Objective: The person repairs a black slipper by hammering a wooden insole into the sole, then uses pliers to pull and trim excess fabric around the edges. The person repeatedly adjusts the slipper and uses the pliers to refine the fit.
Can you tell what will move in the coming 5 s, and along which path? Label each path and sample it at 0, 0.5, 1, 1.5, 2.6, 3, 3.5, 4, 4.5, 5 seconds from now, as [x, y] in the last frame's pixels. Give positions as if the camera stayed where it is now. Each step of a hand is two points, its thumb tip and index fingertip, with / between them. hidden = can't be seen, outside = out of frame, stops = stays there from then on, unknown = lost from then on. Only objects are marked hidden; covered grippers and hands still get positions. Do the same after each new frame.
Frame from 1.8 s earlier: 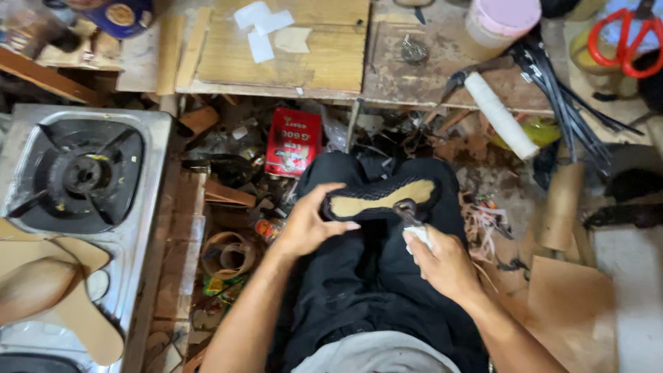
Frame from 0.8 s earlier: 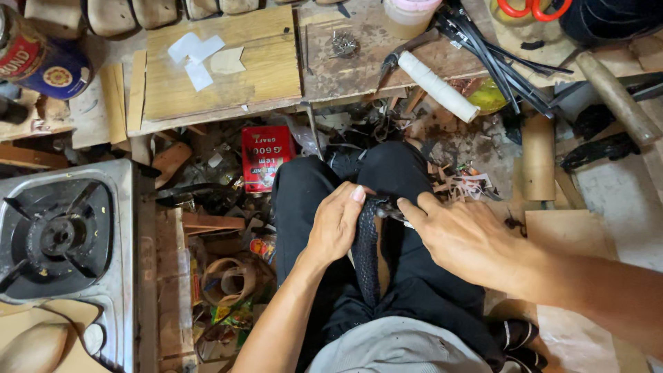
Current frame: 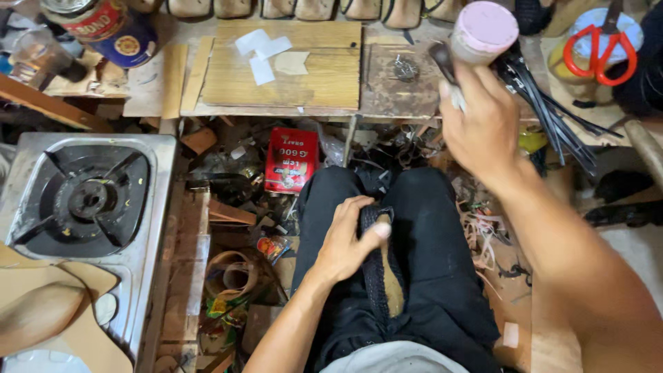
black slipper with tan insole: [383, 265] [385, 266] [398, 277] [390, 278] [386, 284] [384, 280] [395, 269] [396, 272] [396, 276] [400, 278]
pliers with white-wrapped handles: [453, 87] [436, 118] [436, 252] [420, 254] [410, 259] [411, 263] [420, 245] [432, 260] [426, 249] [436, 254]
left hand: [380, 226]/[369, 202] [377, 224]/[368, 201] [395, 242]/[390, 207] [383, 232]/[393, 215] [381, 220]/[391, 227] [377, 213]/[389, 217] [402, 251]/[402, 201] [404, 247]/[404, 207] [405, 256]/[412, 207] [412, 248]/[419, 208]
right hand: [443, 96]/[449, 76] [437, 133]/[433, 126] [428, 255]/[423, 262] [418, 262]/[427, 271] [406, 267]/[415, 271] [407, 271]/[406, 278] [449, 267]/[424, 228] [430, 270]/[425, 243] [440, 265]/[431, 229] [441, 268]/[435, 232]

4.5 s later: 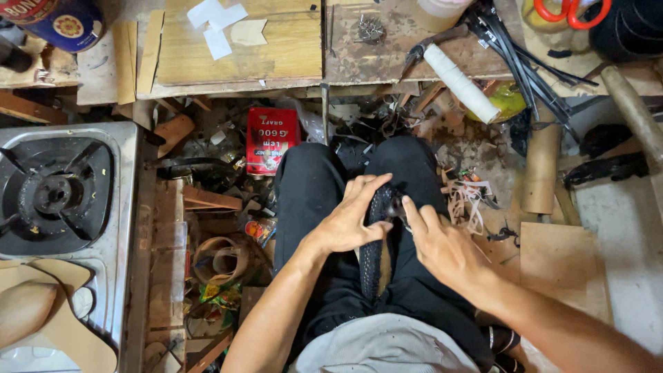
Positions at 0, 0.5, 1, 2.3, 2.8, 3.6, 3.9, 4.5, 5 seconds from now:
pliers with white-wrapped handles: [405, 218] [415, 221] [408, 227] [405, 233] [418, 230] [396, 222] [393, 225] [395, 222] [401, 251]
left hand: [384, 226]/[388, 176] [390, 218]/[395, 177] [386, 209]/[390, 181] [377, 222]/[392, 194] [366, 191]/[380, 186] [359, 177]/[378, 191] [359, 177]/[377, 190] [357, 176]/[375, 190] [336, 172]/[358, 183]
right hand: [421, 233]/[409, 197] [420, 235]/[412, 200] [409, 239]/[406, 206] [400, 238]/[408, 237] [415, 239]/[413, 231] [396, 234]/[407, 236] [396, 234]/[400, 230] [399, 242]/[402, 237] [395, 253]/[400, 257]

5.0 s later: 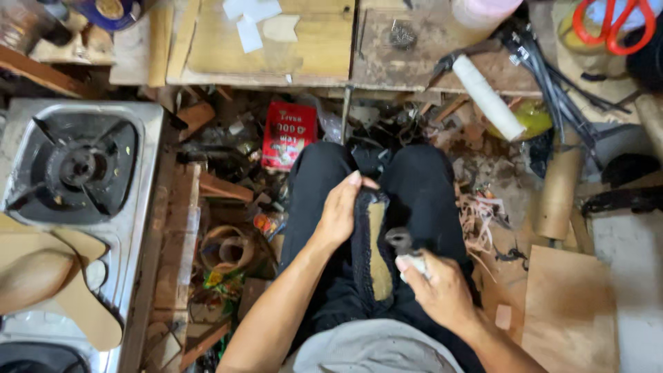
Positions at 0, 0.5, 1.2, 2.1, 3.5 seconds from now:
black slipper with tan insole: [373, 250] [349, 197] [356, 198] [361, 205] [375, 206]
pliers with white-wrapped handles: [410, 260] [375, 228] [366, 228] [357, 243] [408, 282]
left hand: [354, 174]/[373, 187] [334, 194]/[336, 178] [339, 210]/[335, 190] [340, 218]/[341, 194] [321, 204]/[331, 186]
right hand: [403, 261]/[408, 265] [372, 234]/[366, 228] [367, 241]/[369, 211] [357, 255]/[357, 227] [347, 218]/[349, 206]

